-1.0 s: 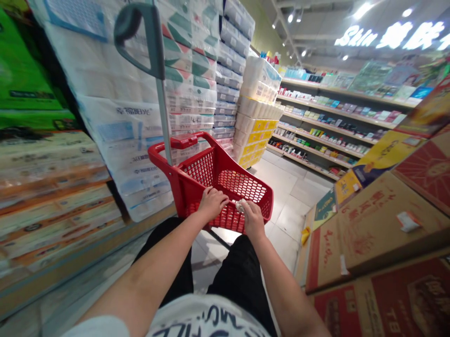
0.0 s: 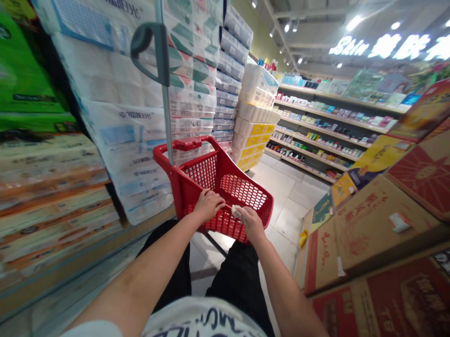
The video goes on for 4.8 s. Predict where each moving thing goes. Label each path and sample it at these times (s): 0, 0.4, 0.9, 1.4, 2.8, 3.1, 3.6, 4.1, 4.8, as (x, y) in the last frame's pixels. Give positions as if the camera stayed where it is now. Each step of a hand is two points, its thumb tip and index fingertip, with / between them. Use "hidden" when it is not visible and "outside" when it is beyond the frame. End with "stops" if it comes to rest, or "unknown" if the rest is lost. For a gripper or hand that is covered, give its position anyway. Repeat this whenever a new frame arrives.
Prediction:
small red shopping cart: (214, 189) (215, 190) (218, 190) (227, 190) hidden (238, 198) (236, 199) stops
crumpled cleaning rag: (238, 213) (243, 214) (250, 220) (246, 221) (209, 232) (220, 237) (208, 236) (204, 236) (214, 238)
left hand: (225, 204)/(224, 205) (225, 205)/(225, 205) (225, 202)/(225, 203) (227, 201)/(224, 190) unknown
right hand: (241, 216)/(236, 209) (243, 215)/(239, 208) (249, 220)/(247, 215) (247, 223)/(245, 214) (211, 237)/(208, 230) (220, 240)/(222, 237) (212, 244)/(208, 235) (210, 240)/(206, 234) (216, 243)/(214, 234)

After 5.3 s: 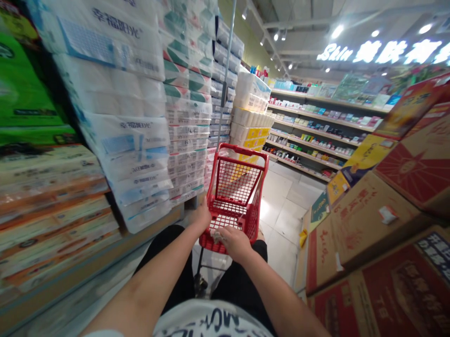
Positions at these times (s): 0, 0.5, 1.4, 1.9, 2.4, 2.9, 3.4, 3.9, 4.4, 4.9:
crumpled cleaning rag: (217, 235) (229, 232) (230, 234) (222, 233) (228, 230) (234, 231) (228, 234) (218, 229) (238, 230) (237, 229)
right hand: (220, 239)/(217, 233) (229, 232)/(226, 231) (228, 232)/(231, 236) (228, 242)/(221, 233) (227, 231)/(227, 230) (235, 232)/(233, 225) (230, 237)/(226, 229) (220, 240)/(213, 228) (240, 239)/(234, 231) (238, 243)/(232, 232)

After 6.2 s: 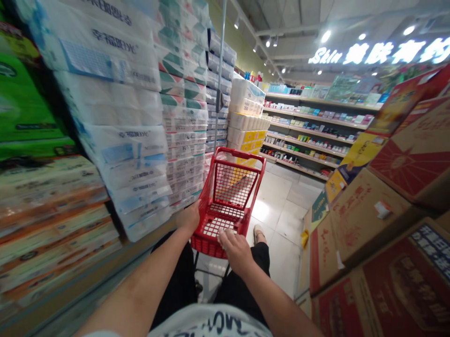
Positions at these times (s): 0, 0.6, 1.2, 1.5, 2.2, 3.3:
crumpled cleaning rag: (224, 236) (233, 233) (208, 238) (228, 219) (224, 217) (203, 218)
left hand: (198, 206)/(199, 202) (219, 233)/(218, 240) (204, 220)/(204, 225) (209, 223)/(210, 228) (203, 216)/(206, 219) (185, 209)/(189, 210)
right hand: (224, 244)/(220, 236) (233, 232)/(236, 235) (217, 248)/(208, 244) (235, 228)/(229, 222) (229, 219)/(225, 215) (205, 219)/(205, 218)

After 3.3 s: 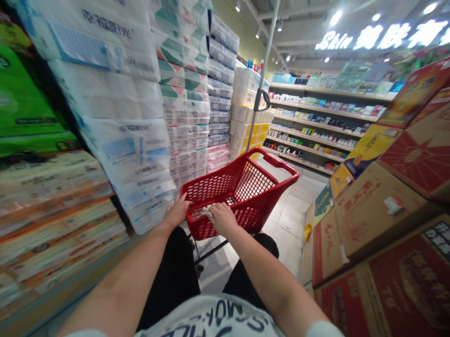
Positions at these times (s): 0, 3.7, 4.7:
crumpled cleaning rag: (208, 213) (247, 203) (224, 211)
left hand: (189, 204)/(193, 204) (208, 211)/(195, 198) (198, 207)/(191, 194)
right hand: (210, 214)/(210, 212) (252, 203)/(247, 201) (229, 214)/(224, 208)

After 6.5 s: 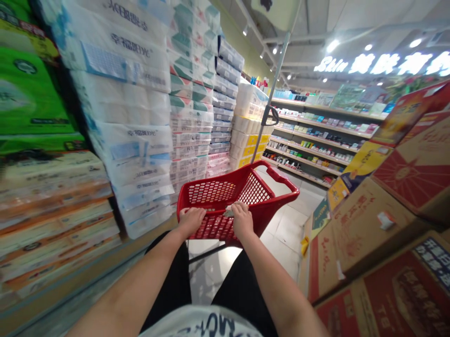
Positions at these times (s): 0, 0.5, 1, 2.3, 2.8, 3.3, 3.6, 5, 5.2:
crumpled cleaning rag: (229, 212) (254, 209) (239, 212) (252, 216) (239, 224) (238, 222) (235, 224) (248, 231) (234, 225)
right hand: (236, 213)/(230, 207) (260, 209)/(255, 203) (246, 216)/(241, 207) (260, 219)/(255, 212) (246, 229)/(241, 220) (246, 226)/(242, 217) (244, 228)/(238, 219) (250, 231)/(250, 223) (241, 229)/(238, 219)

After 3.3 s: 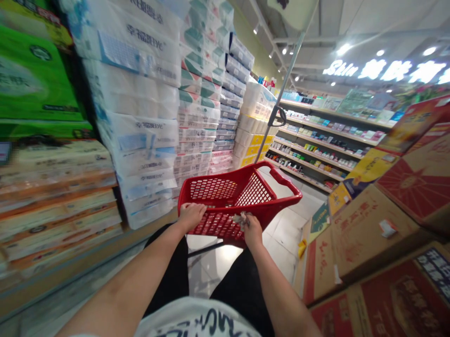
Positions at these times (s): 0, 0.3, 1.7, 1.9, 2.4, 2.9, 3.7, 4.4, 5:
crumpled cleaning rag: (239, 220) (236, 222) (248, 229) (235, 222) (229, 220) (228, 220) (225, 222) (223, 219) (219, 227)
right hand: (247, 224)/(243, 215) (244, 226)/(239, 217) (250, 230)/(250, 222) (241, 227)/(239, 217) (237, 226)/(233, 217) (234, 226)/(229, 219) (233, 226)/(226, 221) (229, 223)/(222, 215) (225, 225)/(219, 220)

